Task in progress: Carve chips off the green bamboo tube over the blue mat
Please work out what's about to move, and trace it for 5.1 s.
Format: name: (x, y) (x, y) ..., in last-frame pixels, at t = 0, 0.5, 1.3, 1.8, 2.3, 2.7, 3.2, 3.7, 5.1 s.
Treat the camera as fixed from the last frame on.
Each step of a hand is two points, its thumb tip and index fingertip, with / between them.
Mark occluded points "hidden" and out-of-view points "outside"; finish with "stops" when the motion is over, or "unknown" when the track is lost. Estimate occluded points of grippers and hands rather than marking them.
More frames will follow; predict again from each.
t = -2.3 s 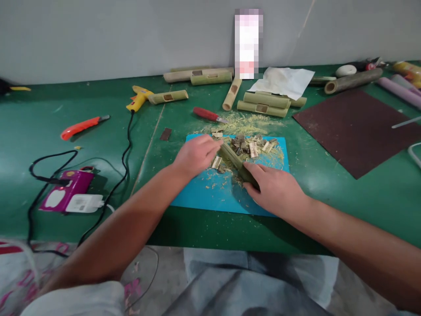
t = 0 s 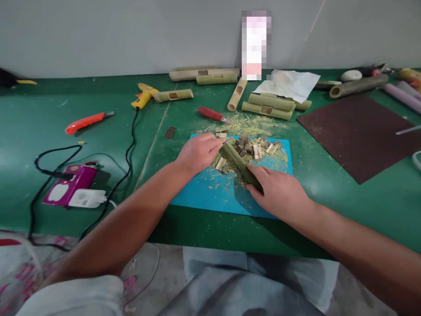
left hand: (226, 152)/(232, 148) (227, 153)/(232, 149) (226, 152)/(231, 146) (227, 152)/(231, 148) (226, 153)/(231, 148) (228, 157)/(233, 150) (231, 162)/(237, 155) stops

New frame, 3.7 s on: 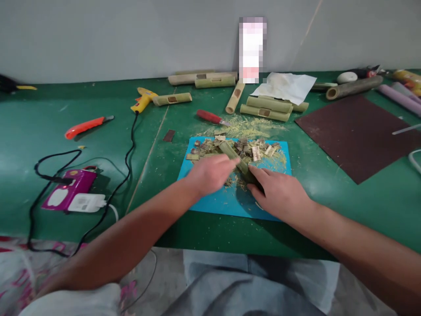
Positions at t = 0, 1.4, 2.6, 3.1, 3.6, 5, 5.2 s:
left hand: (231, 162)/(237, 156) (231, 160)/(237, 155) (226, 155)/(230, 149) (226, 154)/(230, 149) (225, 151)/(228, 147) (233, 165)/(237, 158) (233, 167)/(238, 160)

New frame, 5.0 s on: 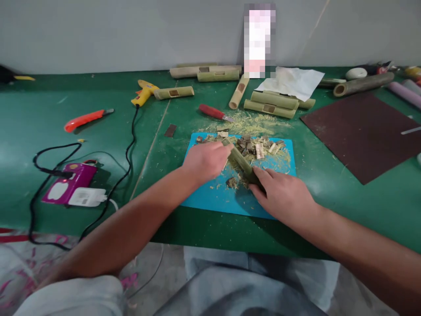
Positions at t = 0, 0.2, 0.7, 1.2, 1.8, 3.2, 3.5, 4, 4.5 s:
small folded sandpaper piece: hidden hidden hidden hidden hidden hidden (216, 159) (235, 157) (249, 170)
left hand: (234, 164)/(238, 157) (234, 165)/(239, 158) (235, 165)/(240, 158) (230, 159)/(235, 152) (234, 165)/(239, 159) (228, 156)/(233, 150) (234, 159)/(237, 159) (234, 155)/(239, 154) (244, 168)/(247, 170)
right hand: (253, 184)/(253, 170) (254, 185)/(254, 171) (254, 184)/(254, 171) (254, 185)/(254, 172) (253, 186)/(252, 172) (253, 186)/(253, 172) (253, 185)/(254, 173) (253, 176)/(254, 159) (257, 174)/(253, 172)

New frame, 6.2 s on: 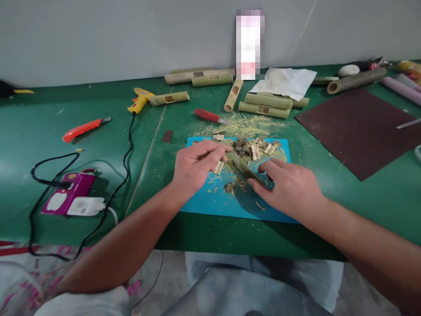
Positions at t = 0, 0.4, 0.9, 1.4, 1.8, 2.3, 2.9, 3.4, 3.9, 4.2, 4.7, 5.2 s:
small folded sandpaper piece: (227, 154) (220, 147) (227, 152) (222, 145) (225, 147) (228, 152) hidden hidden hidden hidden hidden hidden
left hand: (224, 151)/(231, 152) (221, 149)/(226, 144) (223, 154)/(227, 149) (218, 150)/(223, 146) (223, 152)/(228, 149) (224, 154)/(229, 152) (227, 155)/(228, 155) (226, 156)/(226, 157) (226, 158)/(227, 158) (229, 161)/(229, 161) (222, 153)/(226, 151) (225, 153)/(226, 155)
right hand: (254, 177)/(262, 175) (249, 184)/(260, 185) stops

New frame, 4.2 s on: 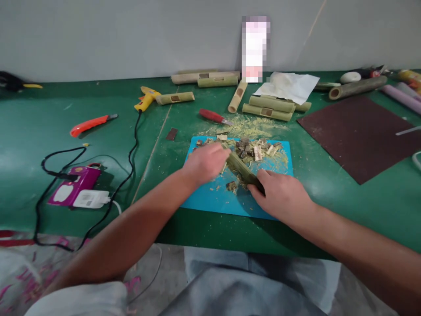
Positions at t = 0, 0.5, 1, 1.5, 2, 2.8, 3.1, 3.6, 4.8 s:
left hand: (233, 161)/(231, 162) (226, 153)/(229, 151) (228, 153)/(229, 155) (228, 156)/(228, 156) (229, 156)/(230, 156) (232, 162)/(233, 161) (235, 165)/(237, 164) (234, 165)/(237, 162) (231, 162)/(231, 165)

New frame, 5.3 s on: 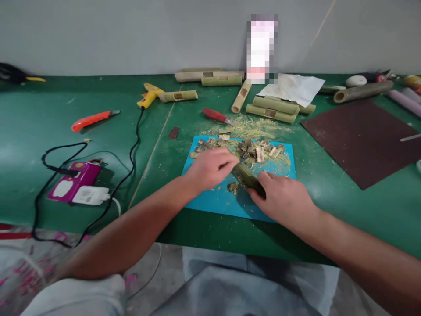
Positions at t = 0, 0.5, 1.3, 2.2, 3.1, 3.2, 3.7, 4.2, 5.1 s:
green bamboo tube: (243, 174) (247, 168) (247, 168) (247, 168) (247, 168) (247, 168) (246, 172) (250, 163) (244, 165)
small folded sandpaper piece: (225, 164) (243, 160) (254, 172) (255, 173) (256, 175) (255, 173) (215, 152) (214, 148) (233, 145)
left hand: (234, 160)/(236, 164) (242, 158)/(240, 165) (252, 176)/(247, 176) (250, 176)/(248, 177) (253, 179)/(253, 178) (249, 173)/(248, 174) (228, 150)/(231, 150) (225, 147)/(227, 148) (236, 153)/(236, 157)
right hand: (253, 188)/(261, 188) (255, 177)/(258, 165) (258, 175)/(254, 171) (257, 176)/(253, 174) (262, 177)/(258, 177) (256, 179)/(257, 171) (255, 185)/(262, 184) (261, 178)/(261, 174) (253, 182)/(258, 182)

